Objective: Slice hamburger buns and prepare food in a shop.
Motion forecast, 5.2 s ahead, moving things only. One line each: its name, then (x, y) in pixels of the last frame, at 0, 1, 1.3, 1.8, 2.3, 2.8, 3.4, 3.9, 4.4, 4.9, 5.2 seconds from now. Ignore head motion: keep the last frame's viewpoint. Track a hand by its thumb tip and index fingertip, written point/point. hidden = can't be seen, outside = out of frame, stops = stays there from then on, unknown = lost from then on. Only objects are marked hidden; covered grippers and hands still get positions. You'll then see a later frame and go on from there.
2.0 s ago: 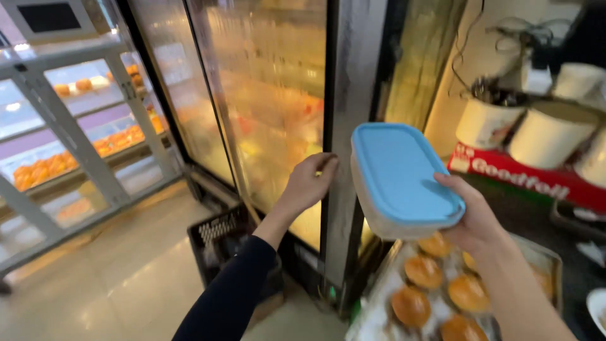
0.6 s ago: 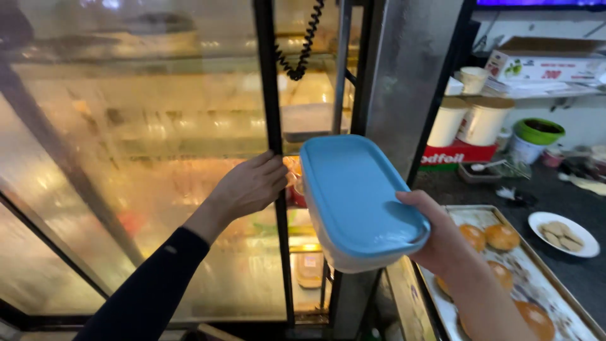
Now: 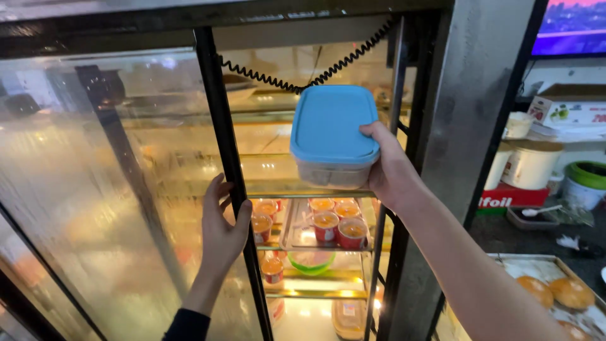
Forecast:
plastic container with blue lid: (333, 134) (313, 92) (322, 90) hidden hidden hidden hidden hidden hidden hidden hidden
sliding glass fridge door: (123, 204) (136, 198) (185, 192) (233, 185) (271, 198) (308, 259) stops
white plate of patties: outside outside outside outside outside outside outside (605, 295) outside outside outside
left hand: (249, 204)/(227, 175) (252, 200)/(228, 177) (304, 204)/(281, 177) (354, 200)/(340, 171) (396, 201)/(377, 171) outside outside (602, 313)/(581, 310) outside outside outside
right hand: (366, 125)/(348, 126) (325, 102)/(342, 99) (321, 101)/(335, 109) (377, 186)/(373, 191) (411, 257)/(413, 264) outside/(598, 283) outside outside outside outside outside

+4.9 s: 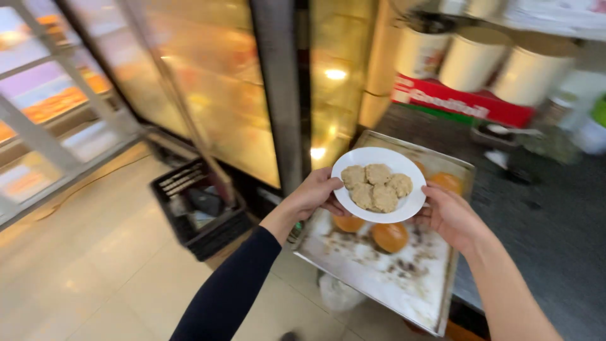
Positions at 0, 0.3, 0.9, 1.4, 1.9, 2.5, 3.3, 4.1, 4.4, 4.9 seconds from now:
white plate of patties: (378, 185) (267, 164) (55, 107) outside outside outside outside outside outside outside
left hand: (340, 182)/(349, 177) (234, 165)/(246, 164) (47, 119)/(63, 122) outside/(0, 58) outside outside outside outside outside outside
right hand: (424, 187)/(409, 185) (313, 160)/(308, 163) (111, 104)/(113, 115) (38, 40)/(41, 50) (11, 4)/(9, 8) outside outside outside outside outside

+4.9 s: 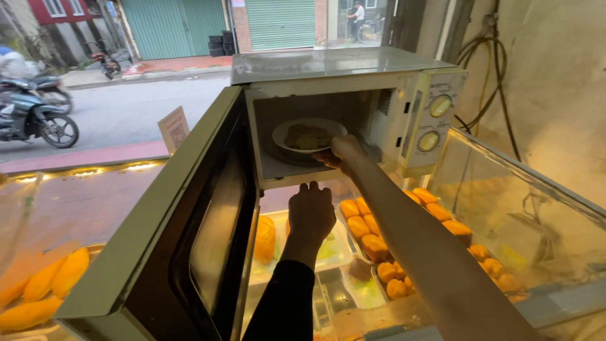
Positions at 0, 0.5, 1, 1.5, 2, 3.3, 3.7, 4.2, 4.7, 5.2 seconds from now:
microwave door: (189, 223) (189, 223) (189, 223) (189, 223) (189, 223) (189, 223) (218, 207) (291, 184) (300, 137) (296, 134)
left hand: (326, 205)/(323, 202) (324, 204)/(320, 202) (376, 201)/(367, 201) (376, 198)/(370, 197) (375, 201)/(367, 200) (398, 198)/(385, 195) (362, 256)/(359, 213) (408, 218)/(394, 176) (415, 145)/(445, 85) (408, 110)/(421, 64)
right hand: (331, 144)/(321, 142) (336, 134)/(335, 146) (430, 106)/(445, 112) (427, 142)/(429, 152) (421, 140)/(429, 144) (424, 162)/(421, 179) (396, 203)/(388, 208) (449, 238)/(437, 233) (472, 191)/(461, 191) (465, 170)/(450, 181)

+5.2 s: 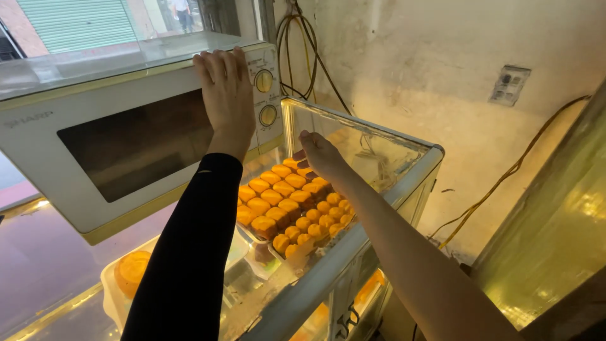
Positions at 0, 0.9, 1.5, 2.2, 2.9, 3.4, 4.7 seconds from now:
left hand: (240, 92)/(233, 45) outside unknown
right hand: (302, 132)/(298, 145) outside unknown

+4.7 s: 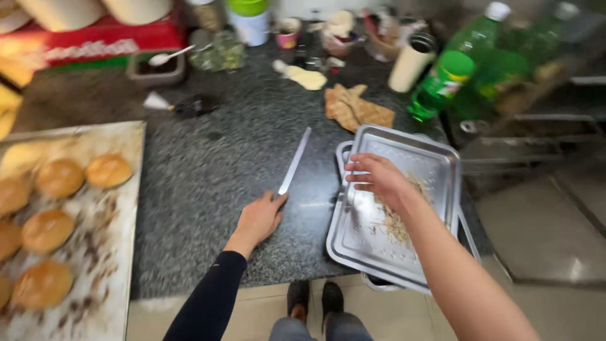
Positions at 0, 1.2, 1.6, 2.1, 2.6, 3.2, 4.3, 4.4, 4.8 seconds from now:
long bread knife: (292, 170) outside outside (134, 271) (217, 256) (223, 260) (230, 269) (224, 261) (227, 266)
sesame hamburger bun: (43, 284) (47, 285) (38, 283) (201, 240) (226, 251) (232, 253) stops
left hand: (285, 217)/(286, 200) (23, 331)/(31, 336) (26, 336)/outside (153, 286)/(161, 291) (240, 284)/(251, 292) (245, 286)/(258, 293) (253, 296)/(267, 305) (247, 284)/(261, 293) (251, 289)/(266, 299)
right hand: (359, 159)/(350, 159) (68, 279)/(66, 245) (63, 299)/(42, 257) (214, 249)/(209, 204) (239, 247)/(236, 214) (241, 254)/(234, 222) stops

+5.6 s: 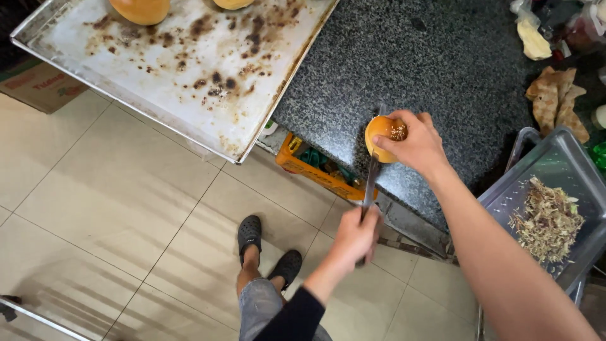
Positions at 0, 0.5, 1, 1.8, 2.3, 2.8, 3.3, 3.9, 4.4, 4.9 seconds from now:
long bread knife: (372, 175) (378, 169) (381, 173) (383, 182) (360, 174) (241, 91) (115, 24) (66, 1) (204, 3) (337, 130)
sesame hamburger bun: (384, 138) (386, 139) (387, 140) (390, 143) (399, 139) (334, 90) (210, 83) (218, 87) stops
sesame hamburger bun: (140, 9) (140, 9) (140, 9) (140, 9) (140, 9) (140, 9) (140, 9) (147, 6) (286, 30) (369, 128)
left hand: (375, 209)/(377, 226) (381, 196)/(388, 212) (382, 200)/(386, 215) (383, 207)/(384, 221) (354, 213)/(358, 225) (246, 147)/(256, 162) (129, 74)/(148, 93) (87, 54)/(111, 72) (205, 63)/(220, 85) (332, 169)/(336, 184)
right hand: (376, 142)/(392, 118) (376, 143)/(392, 120) (377, 141)/(395, 120) (378, 144)/(396, 123) (386, 138)/(408, 117) (316, 111)/(346, 60) (200, 111)/(220, 55) (143, 37)/outside (275, 56)/(295, 4) (353, 150)/(380, 105)

